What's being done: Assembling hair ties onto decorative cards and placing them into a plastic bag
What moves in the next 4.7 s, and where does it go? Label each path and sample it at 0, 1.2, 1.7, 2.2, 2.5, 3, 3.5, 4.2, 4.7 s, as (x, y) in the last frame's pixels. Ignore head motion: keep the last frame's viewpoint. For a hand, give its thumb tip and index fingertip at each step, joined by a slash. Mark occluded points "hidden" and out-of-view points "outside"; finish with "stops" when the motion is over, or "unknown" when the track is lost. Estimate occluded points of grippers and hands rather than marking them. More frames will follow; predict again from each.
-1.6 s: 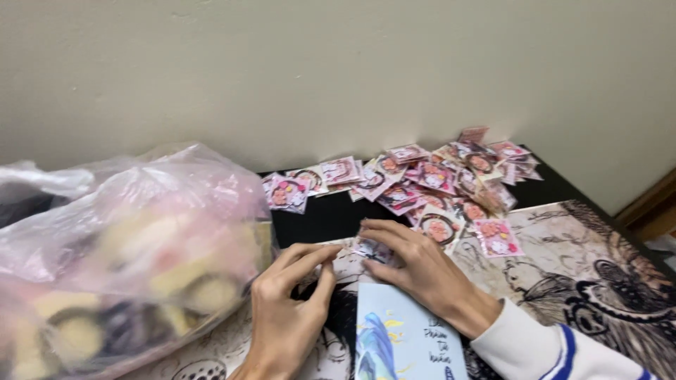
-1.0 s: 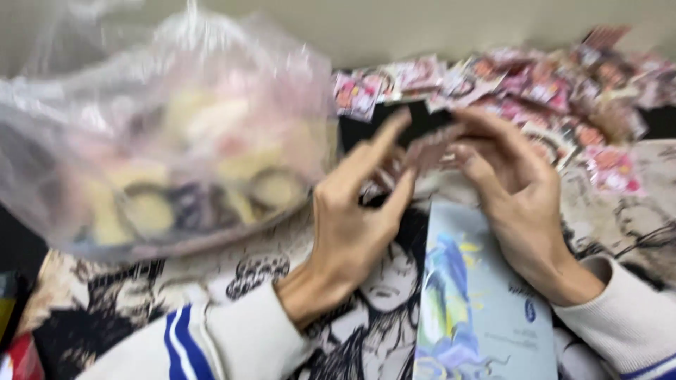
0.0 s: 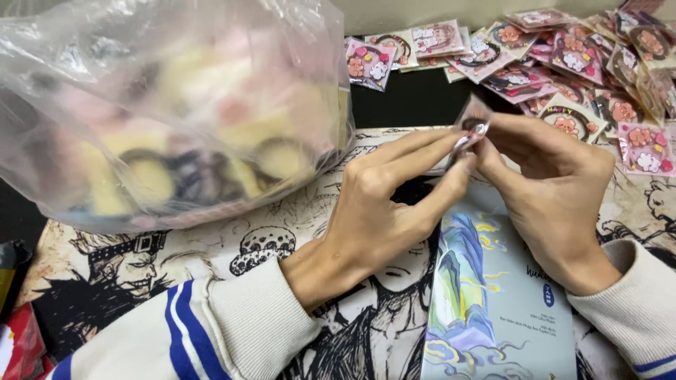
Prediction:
salmon-pink checkered card packet: (467, 132) (467, 113) (464, 104) (471, 112) (462, 119) (434, 141) hidden hidden hidden
yellow checkered card packet: (568, 119) (568, 119) (568, 119) (568, 119) (568, 119) (568, 119) (568, 119) (538, 124) (456, 100)
black hair tie: hidden hidden (527, 132) (473, 179) (477, 186) (489, 183) (454, 160) hidden hidden
left hand: (466, 166)/(473, 134) (421, 135)/(406, 89) (421, 134)/(406, 88) (430, 140)/(403, 81) (444, 136)/(402, 69) (420, 147)/(429, 120) (429, 155)/(447, 133) (442, 155)/(433, 96) (434, 113)/(431, 96)
right hand: (471, 143)/(479, 117) (497, 131)/(471, 115) (573, 103)/(567, 100) (481, 139)/(465, 135) (472, 145)/(455, 145) (485, 173)/(464, 147) (540, 111)/(534, 85) (559, 110)/(553, 80) (530, 114)/(556, 68)

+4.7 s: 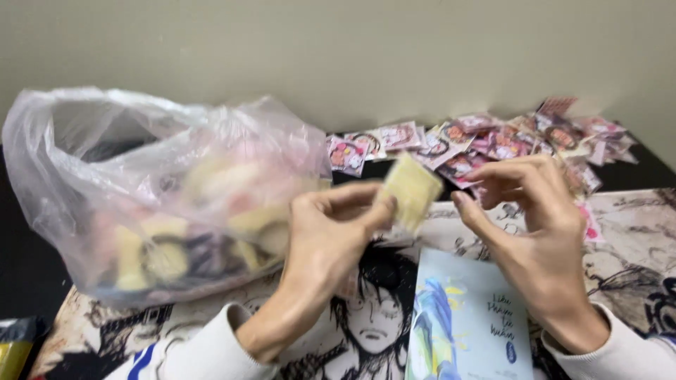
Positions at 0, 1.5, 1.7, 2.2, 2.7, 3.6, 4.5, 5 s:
yellow checkered card packet: (409, 192) (426, 205) (426, 206) (431, 203) (426, 198) (421, 202) (401, 228) (356, 265)
pink gingham card packet: (587, 224) (587, 224) (587, 224) (587, 224) (587, 224) (587, 224) (587, 224) (567, 218)
brown hair tie: hidden hidden hidden hidden hidden (452, 234) (439, 256) (393, 250)
left hand: (393, 202)/(393, 187) (432, 227)/(439, 206) (432, 229)/(439, 204) (410, 209)/(410, 190) (401, 207)/(404, 193) (399, 203)/(368, 160) (420, 213)/(426, 187) (353, 241)/(342, 257)
right hand: (462, 202)/(473, 172) (439, 217)/(439, 181) (440, 218)/(441, 182) (471, 195)/(492, 174) (460, 199)/(443, 189) (458, 201)/(442, 191) (432, 232)/(418, 219) (487, 213)/(476, 200)

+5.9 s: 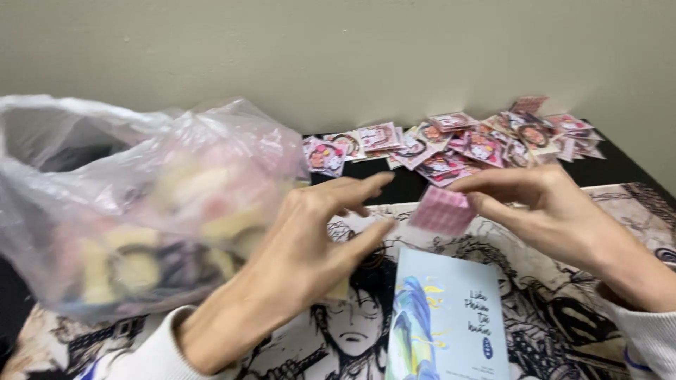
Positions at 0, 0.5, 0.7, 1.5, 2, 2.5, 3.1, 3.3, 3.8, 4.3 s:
pink gingham card packet: (443, 211) (355, 198) (394, 217) (388, 225) (389, 208) (390, 212) (381, 213) (383, 209) (390, 211) (345, 244)
pale pink hair tie: hidden hidden hidden hidden hidden hidden (431, 228) (424, 230) (428, 242) (408, 247)
left hand: (394, 224)/(390, 171) (366, 209)/(367, 156) (401, 230)/(407, 200) (403, 237)/(402, 214) (375, 211)/(372, 189) (373, 213)/(367, 193) (368, 206)/(349, 172) (367, 203)/(346, 170) (380, 207)/(357, 162) (373, 228)/(378, 188)
right hand: (476, 204)/(450, 188) (412, 230)/(404, 218) (420, 233)/(408, 196) (409, 225)/(412, 190) (439, 196)/(458, 184) (429, 201)/(405, 205) (424, 213)/(416, 199) (426, 198)/(400, 209) (415, 217)/(409, 223) (406, 242)/(388, 201)

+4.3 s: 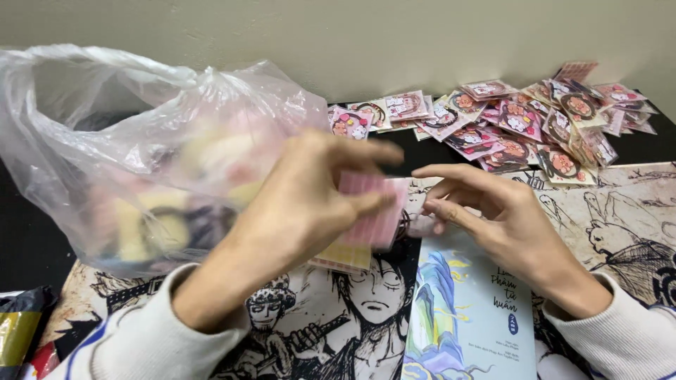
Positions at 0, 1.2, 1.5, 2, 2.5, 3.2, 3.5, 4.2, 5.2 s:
yellow checkered card packet: (344, 251) (344, 146) outside (10, 98) (77, 120) (236, 136) (262, 151) (209, 136) hidden
pink gingham card packet: (373, 209) (328, 148) (110, 54) hidden hidden (249, 149) (237, 148) (217, 148) outside
brown hair tie: hidden hidden hidden (72, 68) hidden hidden hidden outside outside
pale pink hair tie: (432, 220) hidden hidden hidden hidden hidden hidden outside outside
translucent plastic bag of packets: (174, 174) (174, 174) (174, 174) (174, 174) (191, 188) (215, 186) (195, 194) (218, 180) (151, 213)
left hand: (399, 197)/(405, 156) (360, 147)/(357, 164) (134, 19)/(149, 16) (88, 116)/(31, 73) (92, 116)/(103, 108) (245, 142)/(234, 148) (253, 155)/(270, 150) (213, 135)/(203, 146) outside
right hand: (431, 215)/(414, 172) (424, 218)/(418, 197) (391, 132)/(384, 112) (116, 77)/(116, 68) (190, 127)/(198, 136) (244, 90)/(232, 99) (98, 101)/(104, 116) outside (76, 75)/(71, 66)

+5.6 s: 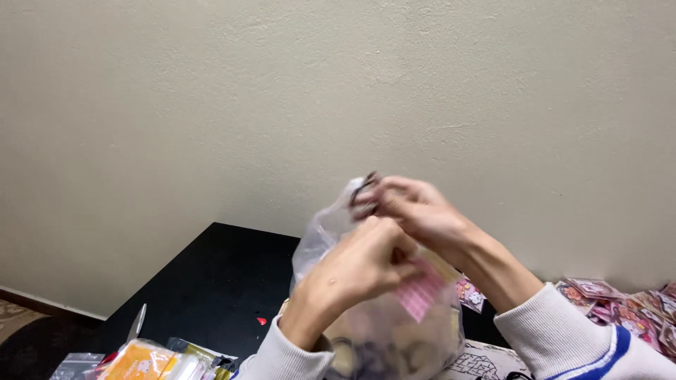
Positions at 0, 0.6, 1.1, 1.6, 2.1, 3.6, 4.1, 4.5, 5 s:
yellow checkered card packet: (408, 239) (363, 235) hidden hidden hidden hidden hidden hidden hidden
pink gingham card packet: (418, 290) (351, 255) (354, 260) hidden hidden hidden hidden hidden hidden
brown hair tie: (364, 196) (401, 222) (354, 238) hidden hidden hidden hidden hidden hidden
pale pink hair tie: (368, 195) (406, 217) (350, 232) hidden hidden hidden hidden hidden hidden
translucent plastic bag of packets: (377, 306) (375, 307) (376, 313) (375, 304) (374, 312) (355, 311) stops
pink gingham card packet: (470, 293) (470, 293) (470, 293) (470, 293) (470, 293) (545, 360) (511, 361) (524, 366) (526, 375)
left hand: (413, 274)/(386, 273) (345, 246)/(337, 253) (351, 257)/(315, 245) (358, 251)/(330, 268) (365, 240)/(328, 246) (528, 365)/(495, 315) (502, 367)/(491, 322) outside/(525, 367) outside/(531, 370)
right hand: (380, 197)/(359, 203) (405, 214)/(398, 213) (349, 231)/(346, 228) (435, 212)/(424, 212) (526, 332)/(539, 344) (568, 343)/(557, 359) (571, 371)/outside (530, 370)/(520, 349) (527, 370)/(528, 354)

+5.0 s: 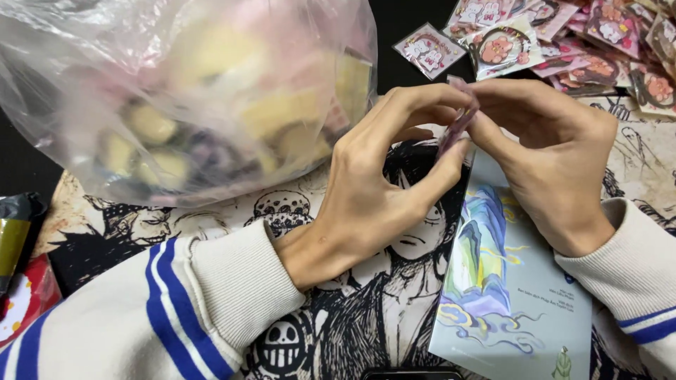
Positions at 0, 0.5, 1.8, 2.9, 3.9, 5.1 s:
pink gingham card packet: (457, 118) (464, 107) (456, 108) (452, 110) hidden (439, 162)
cream cartoon card packet: (504, 47) (504, 47) (504, 47) (504, 47) (504, 47) (463, 97)
left hand: (465, 141)/(466, 104) (454, 136)/(465, 109) (425, 112)/(436, 70) (434, 115)/(402, 45) (490, 178)/(491, 136) (441, 127)/(448, 90)
right hand: (461, 114)/(467, 90) (472, 105)/(482, 86) (496, 89)/(476, 101) (510, 77)/(481, 91) (569, 69)/(539, 88) (466, 119)/(483, 84)

